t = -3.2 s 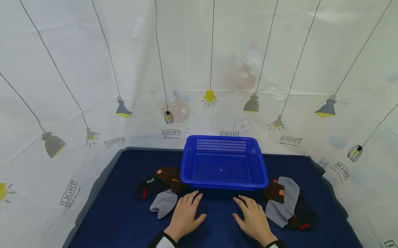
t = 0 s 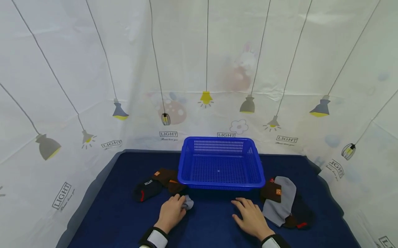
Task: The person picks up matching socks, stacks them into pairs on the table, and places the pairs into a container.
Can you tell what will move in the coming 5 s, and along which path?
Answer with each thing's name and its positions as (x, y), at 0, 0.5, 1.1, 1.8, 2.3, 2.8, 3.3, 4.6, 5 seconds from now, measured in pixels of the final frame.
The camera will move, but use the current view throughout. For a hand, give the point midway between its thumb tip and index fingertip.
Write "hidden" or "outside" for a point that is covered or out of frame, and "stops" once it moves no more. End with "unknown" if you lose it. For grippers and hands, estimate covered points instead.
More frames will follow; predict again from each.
grey sock: (186, 203) (207, 206) (222, 210) (217, 212) (216, 212) (216, 211) (223, 214) (228, 217) (229, 218)
left hand: (186, 201) (205, 203) (218, 205) (212, 209) (212, 214) (211, 212) (208, 209) (214, 210) (212, 212)
right hand: (231, 205) (232, 206) (234, 207) (233, 208) (222, 208) (223, 209) (238, 207) (240, 207) (240, 210)

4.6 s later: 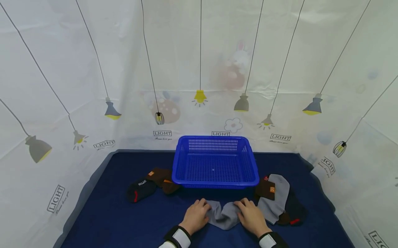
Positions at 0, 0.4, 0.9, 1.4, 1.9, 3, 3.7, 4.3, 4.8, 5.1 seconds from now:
grey sock: (223, 216) (223, 217) (220, 211) (212, 213) (212, 214) (216, 214) (217, 207) (218, 209) (218, 218) (214, 222)
left hand: (209, 209) (207, 211) (199, 210) (191, 213) (193, 206) (198, 201) (197, 196) (199, 203) (199, 219) (196, 212)
right hand: (234, 205) (235, 208) (237, 206) (232, 212) (233, 206) (235, 204) (237, 195) (239, 199) (236, 206) (224, 201)

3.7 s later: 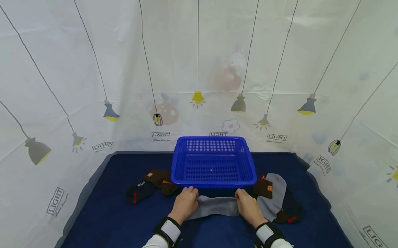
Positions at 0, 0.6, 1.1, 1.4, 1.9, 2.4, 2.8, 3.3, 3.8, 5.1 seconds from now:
grey sock: (216, 206) (217, 208) (217, 217) (213, 221) (211, 220) (211, 220) (215, 216) (215, 215) (206, 210) (189, 209)
left hand: (196, 196) (198, 203) (199, 218) (195, 212) (185, 206) (180, 208) (179, 208) (178, 210) (175, 209) (183, 208)
right hand: (235, 195) (237, 198) (234, 205) (223, 200) (203, 203) (191, 206) (189, 211) (190, 210) (186, 198) (200, 196)

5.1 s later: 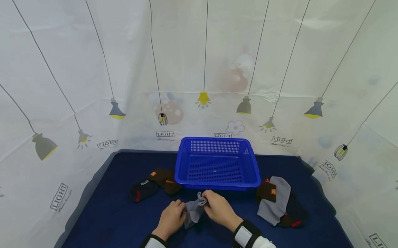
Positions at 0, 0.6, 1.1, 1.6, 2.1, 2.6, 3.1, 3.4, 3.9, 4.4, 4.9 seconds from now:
grey sock: (194, 210) (209, 214) (210, 215) (217, 215) (222, 218) (219, 218) (216, 218) (217, 219) (216, 218) (209, 211) (205, 214)
left hand: (186, 209) (193, 213) (193, 213) (198, 211) (204, 214) (196, 208) (196, 211) (197, 211) (196, 209) (187, 202) (183, 204)
right hand: (204, 197) (224, 209) (227, 212) (234, 214) (242, 214) (240, 207) (234, 212) (234, 213) (235, 211) (227, 204) (222, 203)

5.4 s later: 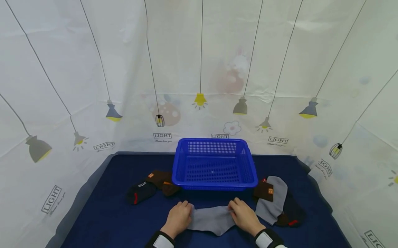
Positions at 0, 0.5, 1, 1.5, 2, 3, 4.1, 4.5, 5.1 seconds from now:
right hand: (229, 208) (234, 210) (234, 211) (235, 208) (236, 208) (226, 212) (243, 208) (254, 207) (257, 208)

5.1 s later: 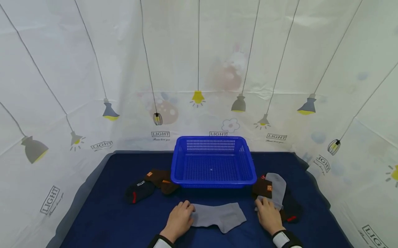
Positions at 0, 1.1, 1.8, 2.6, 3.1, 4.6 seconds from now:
grey sock: (275, 194) (277, 178) (272, 185) (246, 195) (216, 197) (205, 207)
right hand: (256, 204) (277, 172) (272, 166) (242, 176) (215, 179) (214, 191)

